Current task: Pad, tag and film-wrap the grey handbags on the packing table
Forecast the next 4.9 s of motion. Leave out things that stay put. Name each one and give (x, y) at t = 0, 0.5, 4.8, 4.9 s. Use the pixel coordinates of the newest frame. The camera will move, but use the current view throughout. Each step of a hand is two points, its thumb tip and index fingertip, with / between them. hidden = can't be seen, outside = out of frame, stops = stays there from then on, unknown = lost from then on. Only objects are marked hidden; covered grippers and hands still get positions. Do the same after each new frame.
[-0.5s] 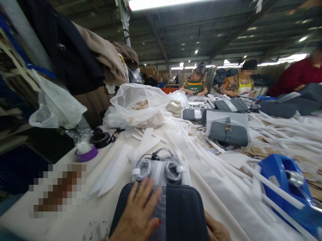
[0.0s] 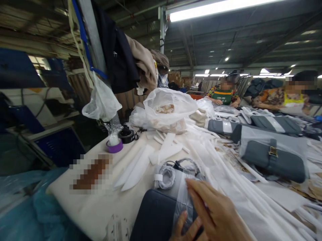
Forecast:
grey handbag with wrapped straps: (169, 214) (169, 190) (165, 186) (165, 186)
white foam side pad: (138, 167) (141, 166) (163, 182) (163, 181)
left hand: outside (140, 180)/(143, 172) (150, 213)/(140, 224) (152, 212)/(141, 222)
right hand: (195, 197)/(184, 185) (147, 184)/(145, 184) (156, 189)/(158, 191) (156, 188)/(158, 191)

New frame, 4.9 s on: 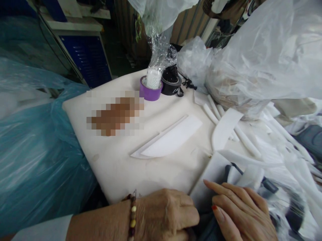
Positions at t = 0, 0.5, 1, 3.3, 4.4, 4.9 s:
grey handbag with wrapped straps: (241, 224) (235, 239) outside outside outside outside
white foam side pad: (209, 182) (210, 181) (219, 178) hidden hidden hidden
left hand: (195, 238)/(174, 240) (195, 226)/(190, 229) (207, 220)/(201, 226) outside outside (266, 129)/(268, 127)
right hand: (214, 207)/(209, 206) (216, 208)/(210, 210) (216, 198)/(212, 216) unknown

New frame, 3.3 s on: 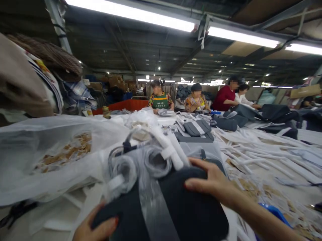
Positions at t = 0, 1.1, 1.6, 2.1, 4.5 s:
grey handbag with wrapped straps: (158, 204) (170, 133) stops
grey handbag with gold buckle: (204, 167) (204, 167) (204, 167) (204, 167) outside
left hand: (121, 203)/(119, 195) (159, 148)/(156, 143) (83, 226)/(91, 213) (136, 196)/(139, 189) outside
right hand: (187, 182)/(180, 164) (186, 132)/(186, 129) unknown

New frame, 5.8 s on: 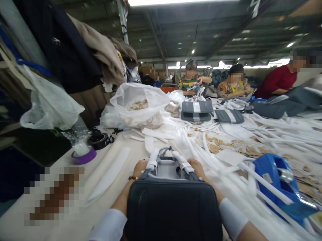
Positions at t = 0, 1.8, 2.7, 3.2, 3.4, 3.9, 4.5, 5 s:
left hand: (152, 162)/(151, 160) (150, 199)/(141, 201) (145, 203)/(144, 188) (150, 190)/(149, 192) (151, 192)/(154, 187) (149, 193)/(156, 183) (152, 187)/(148, 180) (152, 166)/(151, 169)

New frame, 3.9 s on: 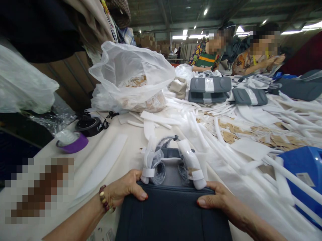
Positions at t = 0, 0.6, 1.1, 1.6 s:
grey handbag with gold buckle: (172, 209) (172, 210) (170, 213) (177, 224)
left hand: (146, 202)/(156, 185) (152, 189)/(146, 177) (151, 161)/(150, 164) (150, 166)/(152, 152)
right hand: (200, 203)/(187, 193) (190, 191)/(191, 187) (192, 195)/(190, 176) (202, 206)/(193, 193)

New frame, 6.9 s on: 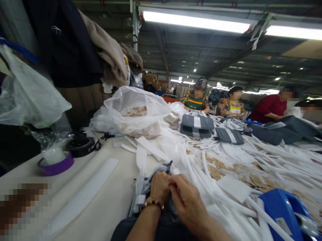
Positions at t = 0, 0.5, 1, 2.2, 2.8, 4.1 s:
grey handbag with gold buckle: (164, 226) (162, 233) (163, 232) (160, 238) outside outside
translucent film strip: hidden hidden hidden (165, 175) (172, 167) (169, 216)
left hand: (170, 176)/(169, 185) (165, 180)/(170, 182) (167, 184)/(171, 189) (162, 177)/(164, 178) (158, 179)/(159, 170) unknown
right hand: (175, 183)/(169, 183) (179, 191)/(171, 184) (173, 180)/(169, 181) (168, 181)/(166, 166) (163, 175)/(166, 168) (161, 232)/(156, 214)

